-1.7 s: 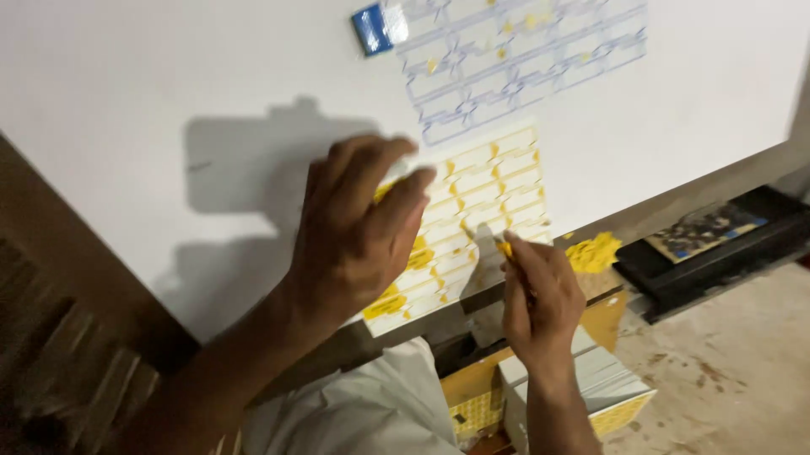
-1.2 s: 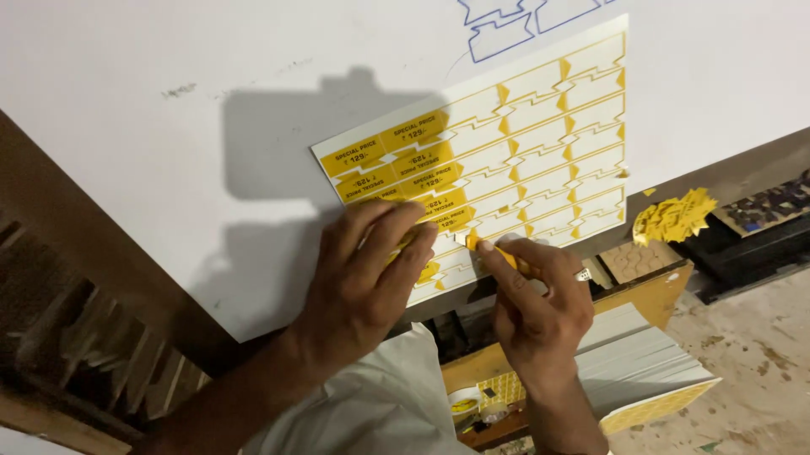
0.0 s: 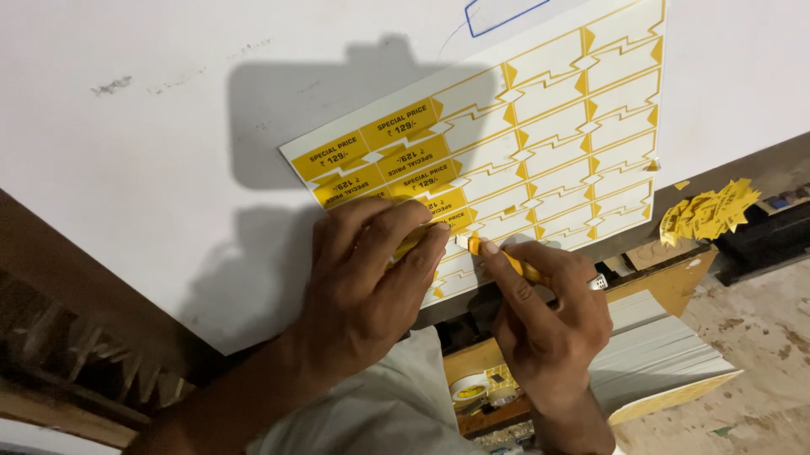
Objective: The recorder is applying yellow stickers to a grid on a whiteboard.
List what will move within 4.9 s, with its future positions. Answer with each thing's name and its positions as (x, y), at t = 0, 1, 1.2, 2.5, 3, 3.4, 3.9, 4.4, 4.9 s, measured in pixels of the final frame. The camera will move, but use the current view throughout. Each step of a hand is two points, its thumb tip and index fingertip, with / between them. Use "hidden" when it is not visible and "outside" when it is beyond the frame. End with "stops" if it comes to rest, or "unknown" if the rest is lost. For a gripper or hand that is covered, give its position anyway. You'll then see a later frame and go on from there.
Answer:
yellow and white sticker sheet: (494, 158) (494, 158) (494, 158) (494, 158) (494, 158) (494, 158) (494, 158) (478, 159) (460, 189)
yellow utility knife: (511, 262) (513, 256) (512, 254) (506, 246) (519, 249) (530, 250) (522, 272) (757, 270) (504, 248)
yellow price sticker: (449, 222) (449, 222) (449, 222) (449, 222) (442, 235) (435, 262) (424, 266) hidden hidden
left hand: (434, 257)/(442, 227) (441, 246)/(447, 219) (451, 249)/(449, 219) (450, 244)/(449, 212) (442, 237)/(440, 228) (431, 266)/(419, 255) (426, 265)/(433, 250) (428, 249)/(432, 204) (428, 243)/(422, 203)
right hand: (511, 291)/(487, 246) (504, 277)/(489, 241) (504, 277)/(486, 236) (500, 263)/(484, 230) (514, 274)/(501, 229) (518, 261)/(542, 231) (464, 260)/(527, 203) (702, 268)/(796, 239) (507, 271)/(480, 226)

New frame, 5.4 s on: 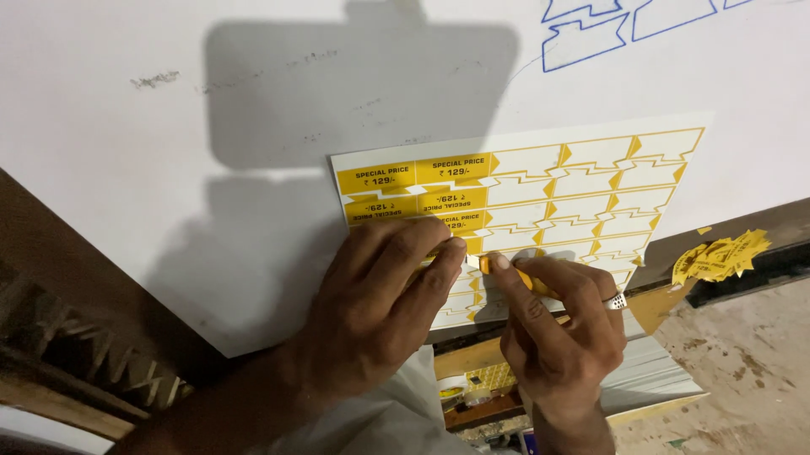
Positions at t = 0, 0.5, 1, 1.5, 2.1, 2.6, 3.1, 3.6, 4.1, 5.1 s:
yellow utility knife: (524, 278) (525, 280) (529, 279) (539, 337) (782, 327) (531, 272) (533, 263) (530, 263) (532, 263) (530, 270)
yellow price sticker: (466, 245) (466, 245) (432, 255) (468, 320) hidden hidden hidden hidden hidden hidden
left hand: (446, 271)/(455, 240) (450, 271)/(455, 240) (432, 269)/(438, 264) (464, 332)/(446, 339) (460, 308)/(453, 310) (435, 312)/(449, 283) (439, 260)/(452, 215) (438, 256)/(456, 210) (444, 251)/(459, 207) (466, 251)/(455, 238)
right hand: (516, 296)/(499, 258) (515, 305)/(499, 257) (516, 299)/(512, 255) (493, 328)/(544, 276) (724, 305)/(766, 299) (550, 297)/(546, 249) (522, 293)/(505, 242) (522, 289)/(505, 238) (515, 294)/(503, 236) (523, 290)/(517, 243)

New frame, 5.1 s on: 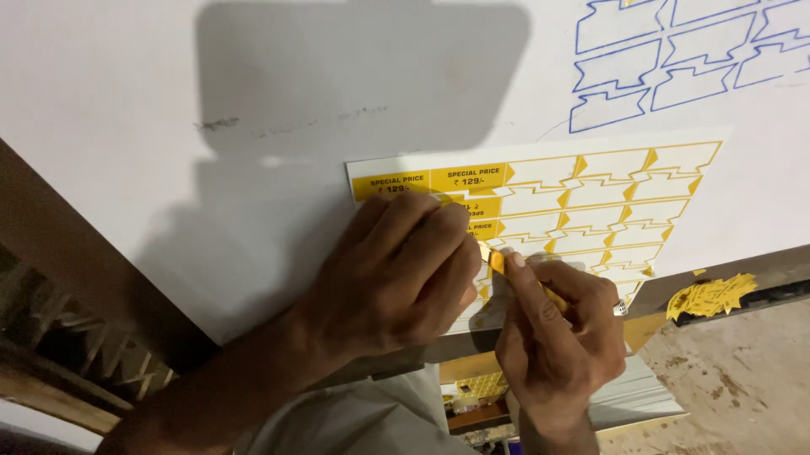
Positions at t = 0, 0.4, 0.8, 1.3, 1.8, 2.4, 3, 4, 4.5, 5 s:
yellow and white sticker sheet: (521, 234) (521, 234) (521, 234) (521, 234) (521, 234) (521, 226) (462, 107) stops
yellow utility knife: (529, 282) (531, 276) (535, 275) (539, 268) (537, 264) (556, 262) (598, 333) (649, 320) (656, 400) outside
yellow price sticker: (481, 230) (481, 230) (481, 230) (481, 230) (478, 232) (446, 268) (553, 327) (610, 305) hidden hidden
left hand: (472, 260)/(462, 248) (471, 256)/(472, 234) (473, 254)/(468, 237) (472, 253)/(462, 241) (453, 242)/(453, 239) (433, 279)/(409, 286) (513, 342)/(521, 356) (554, 301)/(557, 272) (572, 329)/(554, 301) (531, 298)/(541, 270)
right hand: (520, 300)/(519, 255) (534, 288)/(536, 254) (533, 277)/(547, 252) (538, 270)/(550, 247) (535, 268)/(547, 244) (555, 260)/(562, 237) (568, 352)/(573, 321) (563, 297)/(601, 248) (564, 336)/(646, 311) (764, 285)/outside

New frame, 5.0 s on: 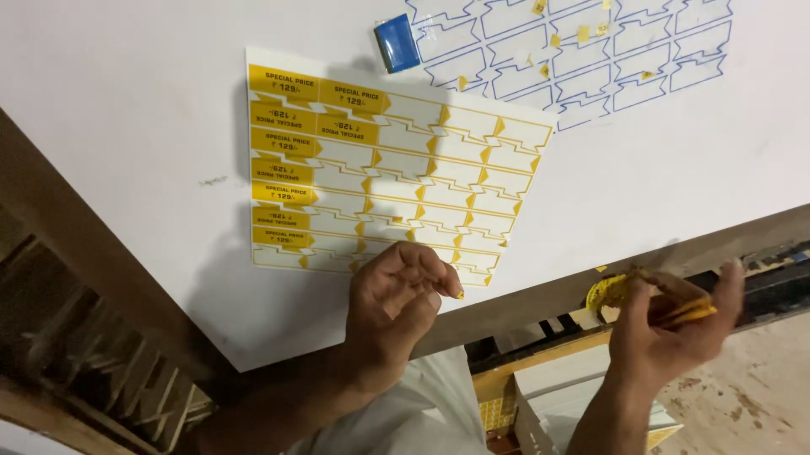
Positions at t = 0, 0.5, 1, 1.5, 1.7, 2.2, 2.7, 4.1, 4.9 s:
yellow utility knife: (683, 313) (618, 318) (586, 282) (582, 214) (614, 170) outside outside outside (619, 188)
tiny yellow sticker scrap: (458, 294) (496, 275) (507, 235) (504, 180) (508, 148) (517, 64) outside hidden hidden
left hand: (438, 299)/(441, 280) (463, 284)/(481, 264) (464, 243)/(494, 214) (463, 200)/(485, 161) (462, 171)/(478, 129) (484, 71)/(499, 24) (494, 65)/(511, 7) (495, 59)/(510, 20) (452, 154)/(485, 92)
right hand: (645, 277)/(732, 264) (573, 277)/(605, 253) (512, 247)/(545, 208) (510, 201)/(585, 143) (535, 161)/(605, 97) outside outside outside (619, 187)/(613, 161)

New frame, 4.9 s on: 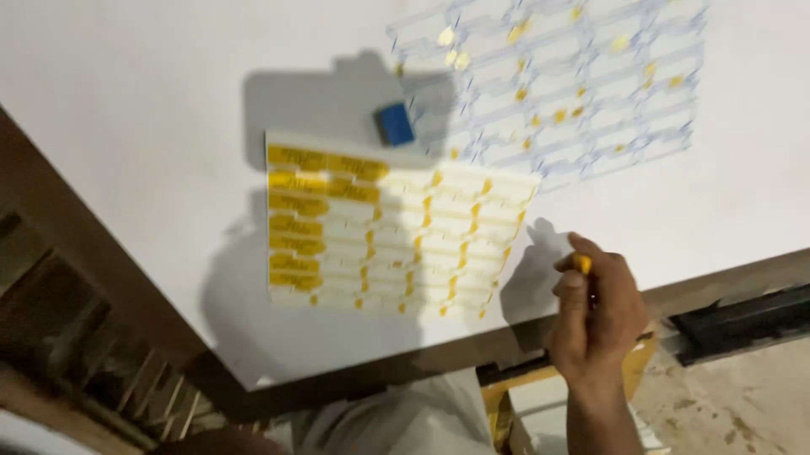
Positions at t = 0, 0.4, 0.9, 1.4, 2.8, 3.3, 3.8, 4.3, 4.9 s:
yellow and white sticker sheet: (392, 230) (392, 230) (405, 294) (429, 294) stops
yellow utility knife: (581, 263) (431, 289) (479, 343) (441, 302) (444, 301) (446, 299) (448, 296) (453, 292) (438, 285)
yellow price sticker: (352, 191) (352, 191) (352, 191) (352, 191) (352, 191) (352, 191) (352, 191) (386, 271) (374, 282)
left hand: (428, 225)/(457, 177) (382, 301)/(394, 266) (372, 327)/(379, 300) (386, 294)/(371, 265) (373, 287)/(382, 267) (375, 283)/(384, 265) (384, 283)/(386, 267) (372, 272)/(370, 273) (370, 280)/(367, 285)
right hand: (581, 262)/(577, 236) (453, 310)/(431, 271) (491, 348)/(468, 327) (447, 325)/(421, 287) (444, 326)/(422, 285) (450, 325)/(424, 283) (450, 322)/(427, 276) (458, 315)/(440, 275) (458, 309)/(435, 271)

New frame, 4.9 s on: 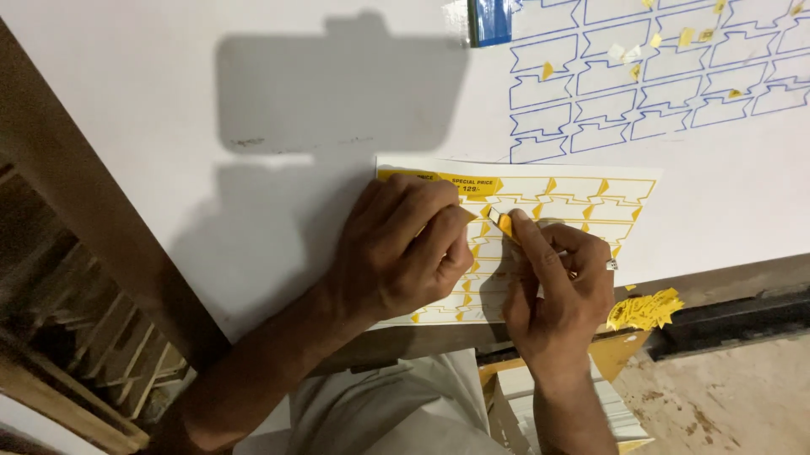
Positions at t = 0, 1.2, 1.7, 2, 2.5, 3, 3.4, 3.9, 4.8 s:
yellow and white sticker sheet: (504, 246) (504, 246) (504, 246) (494, 248) (494, 286) (504, 276) stops
yellow utility knife: (516, 235) (600, 332) (696, 362) (664, 290) (525, 265) (522, 264) (524, 268) (522, 269) (530, 265)
yellow price sticker: (466, 216) (521, 320) (644, 311) hidden hidden hidden hidden hidden hidden
yellow price sticker: (472, 186) (472, 186) (472, 186) (472, 186) (472, 186) (472, 186) (472, 186) (472, 186) (480, 225)
left hand: (449, 218)/(454, 220) (499, 317)/(502, 315) (466, 212)/(476, 183) (475, 240)/(481, 224) (460, 234)/(477, 205) (458, 239)/(482, 200) (466, 237)/(485, 210) (469, 240)/(485, 214) (466, 229)/(469, 229)
right hand: (532, 265)/(522, 215) (550, 294)/(613, 267) (670, 308)/(725, 321) (669, 304)/(689, 276) (518, 293)/(518, 244) (506, 290)/(510, 250) (506, 292)/(508, 247) (507, 286)/(508, 244) (528, 283)/(534, 243)

